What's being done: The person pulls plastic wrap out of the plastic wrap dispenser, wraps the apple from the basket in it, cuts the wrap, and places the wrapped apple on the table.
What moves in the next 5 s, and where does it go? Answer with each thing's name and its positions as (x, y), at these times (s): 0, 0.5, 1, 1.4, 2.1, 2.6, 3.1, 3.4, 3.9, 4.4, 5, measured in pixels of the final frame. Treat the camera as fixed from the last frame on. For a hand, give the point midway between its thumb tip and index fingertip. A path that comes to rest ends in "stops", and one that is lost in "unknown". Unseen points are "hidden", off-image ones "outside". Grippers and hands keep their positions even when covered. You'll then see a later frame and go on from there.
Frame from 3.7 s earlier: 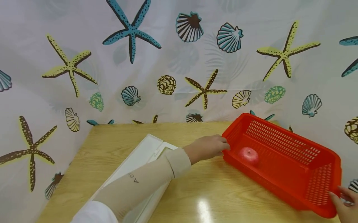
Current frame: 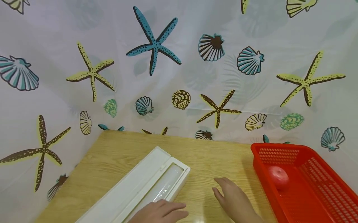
white plastic wrap dispenser: (143, 192) (142, 192) (142, 192) (142, 192) (145, 189) (156, 178) (168, 168) (174, 163) (183, 156) (189, 150) (193, 145)
right hand: (212, 182) (189, 162) (185, 164) (183, 163) (188, 163) (198, 162) (209, 162) (213, 161) (221, 158) (226, 156) (229, 149)

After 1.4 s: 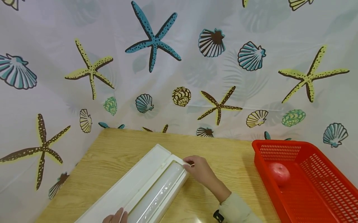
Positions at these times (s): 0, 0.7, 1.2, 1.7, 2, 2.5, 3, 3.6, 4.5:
white plastic wrap dispenser: (143, 190) (146, 187) (157, 176) (169, 165) (174, 161) (183, 154) (190, 148) (193, 142) (194, 141)
left hand: (133, 215) (137, 207) (142, 195) (141, 171) (143, 163) (153, 155) (161, 151) (164, 147) (165, 145)
right hand: (184, 160) (189, 160) (199, 159) (210, 159) (214, 158) (222, 155) (227, 153) (230, 147) (230, 144)

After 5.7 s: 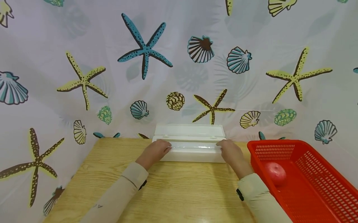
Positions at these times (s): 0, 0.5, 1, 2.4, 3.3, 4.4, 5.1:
right hand: (219, 145) (217, 144) (216, 144) (216, 141) (217, 136) stops

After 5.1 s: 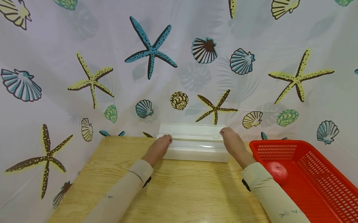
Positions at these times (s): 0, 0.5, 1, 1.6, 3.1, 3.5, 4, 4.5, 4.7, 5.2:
clear plastic wrap sheet: (196, 142) (196, 142) (194, 140) (194, 139) (195, 137) (194, 135) (194, 133) (195, 131) (195, 130) (194, 127)
left hand: (172, 141) (172, 139) (166, 137) (166, 135) (165, 127) (164, 124) (163, 121) (163, 118) (163, 116) (161, 112)
right hand: (220, 133) (222, 132) (222, 132) (221, 132) (225, 129) (226, 127) (227, 124) (230, 121) (231, 120) (232, 114)

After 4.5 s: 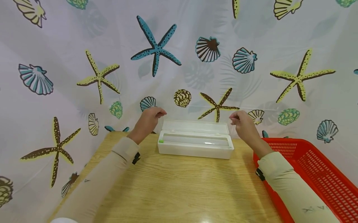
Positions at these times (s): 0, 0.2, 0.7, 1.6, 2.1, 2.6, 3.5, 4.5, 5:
clear plastic wrap sheet: (197, 128) (197, 126) (197, 124) (198, 119) (197, 115) (197, 112) (197, 105) (199, 104) (199, 108)
left hand: (166, 114) (167, 112) (165, 108) (164, 99) (162, 94) (161, 89) (156, 79) (150, 74) (145, 84)
right hand: (231, 119) (233, 117) (234, 111) (238, 103) (239, 96) (242, 91) (249, 79) (258, 75) (266, 86)

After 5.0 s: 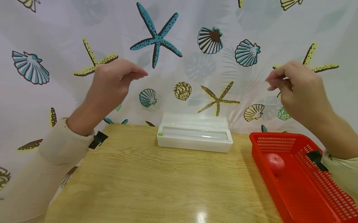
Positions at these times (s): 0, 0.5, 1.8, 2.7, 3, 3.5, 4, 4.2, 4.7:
clear plastic wrap sheet: (201, 102) (203, 113) (203, 139) (201, 152) (201, 157) (199, 164) (198, 168) stops
left hand: (146, 76) (140, 94) (137, 137) (142, 154) (147, 157) (151, 175) (153, 187) (155, 186) (157, 187)
right hand: (271, 80) (274, 97) (276, 141) (267, 158) (260, 162) (253, 176) (244, 192) (241, 191) (235, 192)

